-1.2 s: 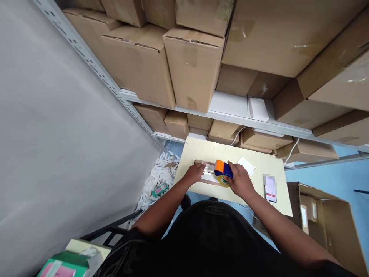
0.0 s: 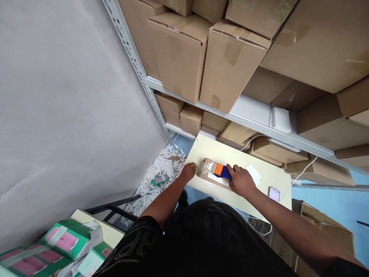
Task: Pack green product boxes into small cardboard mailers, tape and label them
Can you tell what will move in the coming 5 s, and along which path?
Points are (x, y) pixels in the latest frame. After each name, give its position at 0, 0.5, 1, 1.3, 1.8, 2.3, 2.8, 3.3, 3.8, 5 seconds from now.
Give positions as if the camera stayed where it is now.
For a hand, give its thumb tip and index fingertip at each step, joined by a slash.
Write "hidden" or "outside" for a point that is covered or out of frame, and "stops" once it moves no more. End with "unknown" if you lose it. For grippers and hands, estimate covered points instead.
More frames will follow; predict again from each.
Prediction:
small cardboard mailer: (216, 175) (217, 175) (219, 172) (222, 172) (224, 172) (225, 172) (225, 174) (223, 173) (226, 167) (233, 170)
blue and orange tape dispenser with yellow roll: (223, 172) (222, 170) (229, 174) (239, 176) (255, 187) (245, 194) (241, 191) (245, 187) (245, 191) (240, 198)
left hand: (196, 165)/(197, 167) (209, 180)/(213, 162) (213, 181)/(214, 162) (213, 181)/(214, 161) (213, 180)/(214, 161) (213, 181)/(214, 161) (211, 183)/(211, 161) (207, 181)/(203, 166) (210, 161)/(207, 163) (250, 188)/(244, 194)
right hand: (232, 179)/(227, 165) (231, 178)/(226, 164) (237, 182)/(232, 167) (249, 185)/(242, 169) (265, 196)/(257, 180) (245, 195)/(240, 185) (244, 191)/(247, 190) (236, 193)/(238, 183) (234, 172)/(233, 171) (245, 208)/(252, 196)

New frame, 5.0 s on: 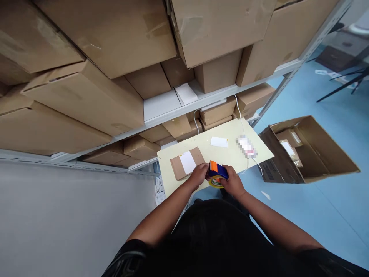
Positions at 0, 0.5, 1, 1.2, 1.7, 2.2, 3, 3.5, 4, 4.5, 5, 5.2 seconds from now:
small cardboard mailer: (187, 162) (189, 158) (187, 157) (185, 158) (189, 164) (188, 170) (190, 163) (184, 167) (187, 164) (186, 162) (188, 162) (183, 165)
blue and orange tape dispenser with yellow roll: (217, 173) (231, 188) (216, 184) (214, 185) (209, 186) (206, 164) (212, 192) (210, 165) (208, 163) (206, 160) (209, 186) (207, 168)
left hand: (209, 163)/(211, 170) (216, 160)/(210, 161) (208, 161)/(207, 155) (205, 160)/(206, 154) (192, 152)/(189, 148) (192, 194)/(188, 174) (201, 177)/(190, 165) (190, 177)/(182, 163) (195, 173)/(184, 162) (196, 177)/(188, 162) (202, 175)/(189, 163) (194, 183)/(189, 167)
right hand: (223, 178)/(222, 164) (235, 187)/(235, 178) (223, 182)/(223, 177) (220, 183)/(219, 178) (216, 186)/(215, 180) (209, 165)/(209, 160) (217, 195)/(216, 184) (212, 165)/(209, 161) unknown

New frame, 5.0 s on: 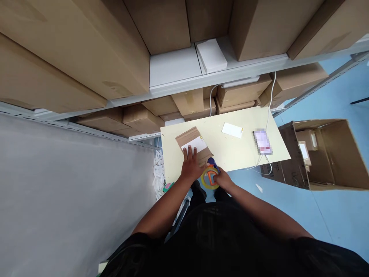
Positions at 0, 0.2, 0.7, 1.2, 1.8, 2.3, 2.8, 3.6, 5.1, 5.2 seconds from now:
small cardboard mailer: (194, 147) (187, 149) (189, 148) (190, 149) (191, 149) (190, 149) (193, 150) (195, 151) (194, 148) (191, 146)
blue and orange tape dispenser with yellow roll: (210, 175) (212, 156) (224, 165) (209, 175) (229, 171) (213, 114) (179, 63) stops
left hand: (208, 164)/(195, 148) (197, 171)/(194, 153) (194, 162)/(185, 145) (195, 162)/(186, 145) (195, 163)/(186, 146) (194, 165)/(185, 147) (191, 166)/(184, 147) (177, 170)/(179, 166) (177, 150)/(180, 148) (195, 147)/(198, 147)
right hand: (216, 179)/(213, 168) (216, 159)/(213, 153) (229, 169)/(226, 157) (212, 174)/(204, 166) (234, 172)/(234, 166) (218, 114)/(219, 108) (172, 59)/(178, 59) (206, 168)/(204, 165) (219, 154)/(218, 150) (225, 156)/(223, 154)

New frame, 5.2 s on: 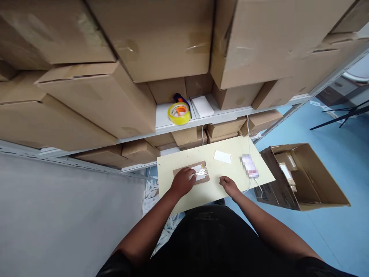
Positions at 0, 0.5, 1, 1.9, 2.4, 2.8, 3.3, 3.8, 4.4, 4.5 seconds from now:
white shipping label: (223, 157) (226, 157) (225, 157) (213, 156) (200, 152) (215, 159) (224, 157) (200, 190) (186, 206) (186, 204)
left hand: (194, 175)/(196, 175) (227, 160)/(228, 159) (225, 158)/(227, 159) (214, 150)/(212, 152) (201, 148)/(199, 152) (216, 150)/(213, 160) (221, 180)/(218, 181) (191, 249)/(191, 248) outside/(167, 276) outside/(168, 276)
right hand: (220, 182)/(219, 180) (241, 184)/(238, 183) (240, 181)/(237, 181) (220, 162)/(216, 154) (220, 163)/(217, 153) (223, 160)/(219, 152) (228, 172)/(224, 171) (193, 233)/(195, 227) (170, 258)/(176, 248) (171, 255)/(175, 244)

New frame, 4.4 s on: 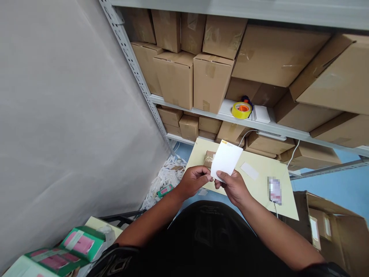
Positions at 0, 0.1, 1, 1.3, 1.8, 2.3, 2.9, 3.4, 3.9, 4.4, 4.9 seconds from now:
white shipping label: (226, 161) (226, 160) (208, 174) (205, 174) (204, 166) (214, 165) (212, 168) (220, 161) (219, 161) (218, 161) (216, 163)
white label backing paper: hidden hidden hidden hidden (173, 175) (141, 171) hidden hidden hidden hidden hidden
left hand: (213, 177)/(210, 180) (215, 176)/(210, 180) (211, 173)/(210, 178) (205, 175)/(204, 181) (160, 183)/(159, 185) (137, 172)/(138, 167) (203, 176)/(201, 176) (217, 171)/(215, 172) (221, 162)/(216, 162) (215, 158)/(212, 161) (213, 158)/(210, 160)
right hand: (218, 171)/(216, 174) (218, 170)/(216, 172) (211, 173)/(209, 174) (207, 174)/(204, 177) (211, 161)/(210, 166) (207, 163)/(207, 167) (208, 165)/(209, 168) (238, 163)/(238, 166) (239, 161)/(240, 168) (232, 164)/(230, 170) (230, 165)/(232, 168)

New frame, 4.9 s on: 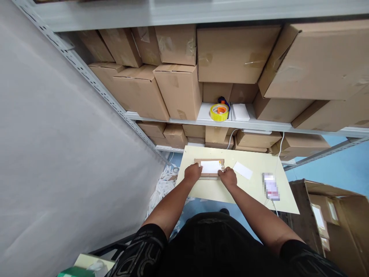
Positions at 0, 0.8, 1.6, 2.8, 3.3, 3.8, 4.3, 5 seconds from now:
small cardboard mailer: (209, 168) (208, 165) (239, 163) outside (320, 216) (320, 216) (320, 216) hidden
white shipping label: (210, 167) (205, 163) (239, 163) outside (319, 215) (319, 215) (319, 215) hidden
left hand: (201, 166)/(199, 169) (200, 168)/(198, 168) (227, 161)/(228, 155) outside outside outside/(366, 249) (256, 266)/(253, 257) outside/(167, 268)
right hand: (220, 171)/(222, 173) (228, 165)/(225, 166) unknown

